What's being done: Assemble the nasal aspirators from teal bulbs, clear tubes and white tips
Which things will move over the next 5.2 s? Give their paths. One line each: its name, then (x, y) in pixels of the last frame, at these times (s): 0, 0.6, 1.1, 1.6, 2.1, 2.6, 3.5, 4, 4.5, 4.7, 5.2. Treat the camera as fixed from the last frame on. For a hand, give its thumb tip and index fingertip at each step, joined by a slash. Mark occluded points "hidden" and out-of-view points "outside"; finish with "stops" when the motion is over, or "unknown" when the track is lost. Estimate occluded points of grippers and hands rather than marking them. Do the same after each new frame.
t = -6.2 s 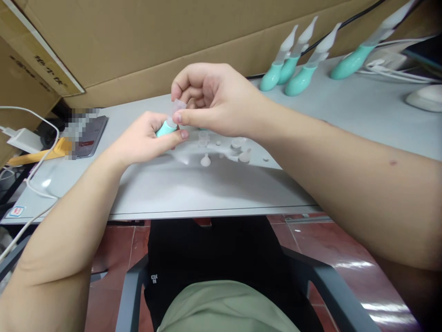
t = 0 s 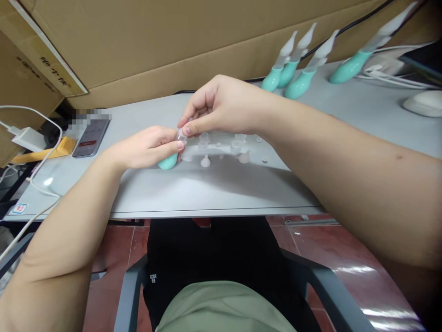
teal bulb: (168, 160) (167, 160) (167, 153) (171, 151) (165, 142) (169, 141) (164, 129) (164, 129) (164, 129) (164, 129) hidden
clear tube: (181, 139) (180, 136) (177, 131) (171, 128) (164, 125) (163, 126) (159, 117) (159, 117) (159, 117) (159, 117) hidden
white pointed tip: (186, 129) (187, 125) (185, 121) (192, 119) (164, 113) (161, 115) (160, 102) stops
white pointed tip: (205, 161) (205, 161) (205, 161) (205, 161) (205, 161) (205, 161) (205, 161) (205, 161) (204, 164) (202, 162) (201, 132)
left hand: (189, 147)/(177, 160) (188, 144)/(177, 159) (186, 143)/(172, 148) (187, 140)/(179, 143) (171, 134)/(166, 125) (174, 136)/(164, 126) (164, 114)/(132, 56) (241, 150)/(223, 110) (198, 166)/(198, 169) (196, 167)/(195, 166) (216, 140)/(201, 128)
right hand: (179, 134)/(180, 132) (177, 133)/(179, 134) (179, 130)/(176, 130) (186, 129)/(180, 131) (174, 107)/(171, 105) (219, 106)/(215, 119) (223, 107)/(223, 120) (217, 140)/(215, 147) (224, 154)/(235, 167) (230, 152)/(236, 168) (211, 126)/(209, 128)

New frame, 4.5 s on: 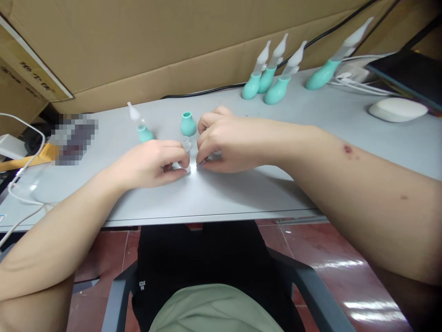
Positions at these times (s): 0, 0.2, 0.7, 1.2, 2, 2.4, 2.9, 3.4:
white pointed tip: (186, 169) (184, 167) (179, 139) (177, 131) (178, 128) (179, 130) (181, 143) (178, 140)
left hand: (181, 171)/(181, 174) (179, 172)/(178, 171) (193, 147)/(181, 134) (188, 131)/(178, 122) (188, 127)/(177, 121) (189, 129)/(179, 124) (190, 143)/(173, 142) (183, 140)/(170, 136)
right hand: (207, 159)/(217, 172) (213, 156)/(218, 172) (189, 133)/(186, 135) (180, 129)/(183, 125) (177, 126)/(184, 126) (167, 138)/(185, 123) (175, 153)/(192, 139) (166, 148)/(197, 138)

